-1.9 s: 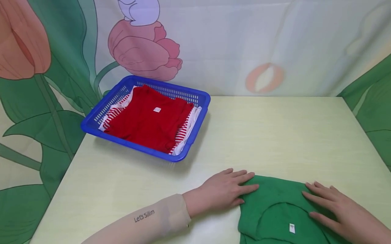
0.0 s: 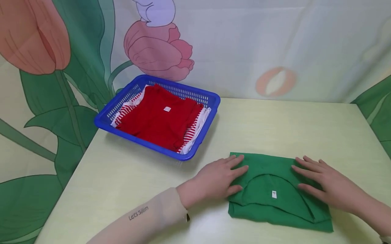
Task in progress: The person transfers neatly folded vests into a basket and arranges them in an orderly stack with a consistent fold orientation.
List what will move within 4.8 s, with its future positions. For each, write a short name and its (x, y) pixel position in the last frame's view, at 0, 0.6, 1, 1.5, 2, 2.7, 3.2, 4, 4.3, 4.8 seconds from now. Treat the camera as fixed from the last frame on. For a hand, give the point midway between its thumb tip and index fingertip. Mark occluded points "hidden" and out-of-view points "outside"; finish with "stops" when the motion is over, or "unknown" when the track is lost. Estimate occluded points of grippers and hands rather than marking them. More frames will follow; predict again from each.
folded green vest: (277, 191) (276, 190) (272, 187) stops
left hand: (234, 171) (236, 174) (237, 162) (239, 166) (234, 183) (231, 175) (229, 166) (234, 172) (248, 192) (251, 203)
right hand: (279, 171) (282, 175) (284, 180) (282, 170) (267, 171) (271, 178) (271, 183) (267, 166) (257, 156) (248, 157)

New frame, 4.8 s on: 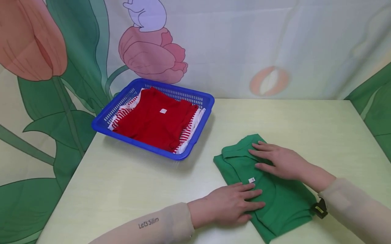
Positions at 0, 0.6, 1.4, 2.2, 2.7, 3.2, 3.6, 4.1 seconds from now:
folded green vest: (265, 185) (261, 181) (260, 179) (258, 178) (255, 170) stops
left hand: (246, 201) (233, 189) (246, 195) (252, 205) (228, 187) (220, 181) (218, 169) (206, 170)
right hand: (243, 155) (254, 155) (245, 148) (236, 148) (251, 145) (254, 147) (275, 133) (285, 136)

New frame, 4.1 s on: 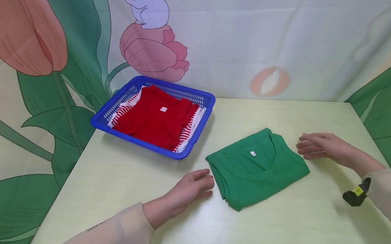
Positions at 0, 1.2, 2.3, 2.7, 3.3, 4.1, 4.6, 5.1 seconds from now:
folded green vest: (257, 168) (256, 169) (259, 171) (261, 172) (264, 165) (247, 144) (208, 130) (186, 121)
left hand: (206, 169) (218, 166) (229, 166) (226, 166) (223, 155) (203, 129) (173, 111) (156, 102)
right hand: (285, 137) (267, 144) (264, 147) (268, 148) (277, 143) (269, 130) (236, 123) (217, 116)

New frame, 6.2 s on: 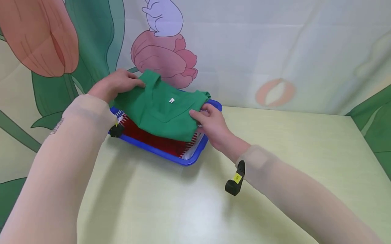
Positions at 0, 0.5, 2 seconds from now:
folded green vest: (163, 110) (162, 118) (166, 125)
left hand: (144, 85) (148, 98) (154, 110)
right hand: (189, 112) (183, 117) (179, 138)

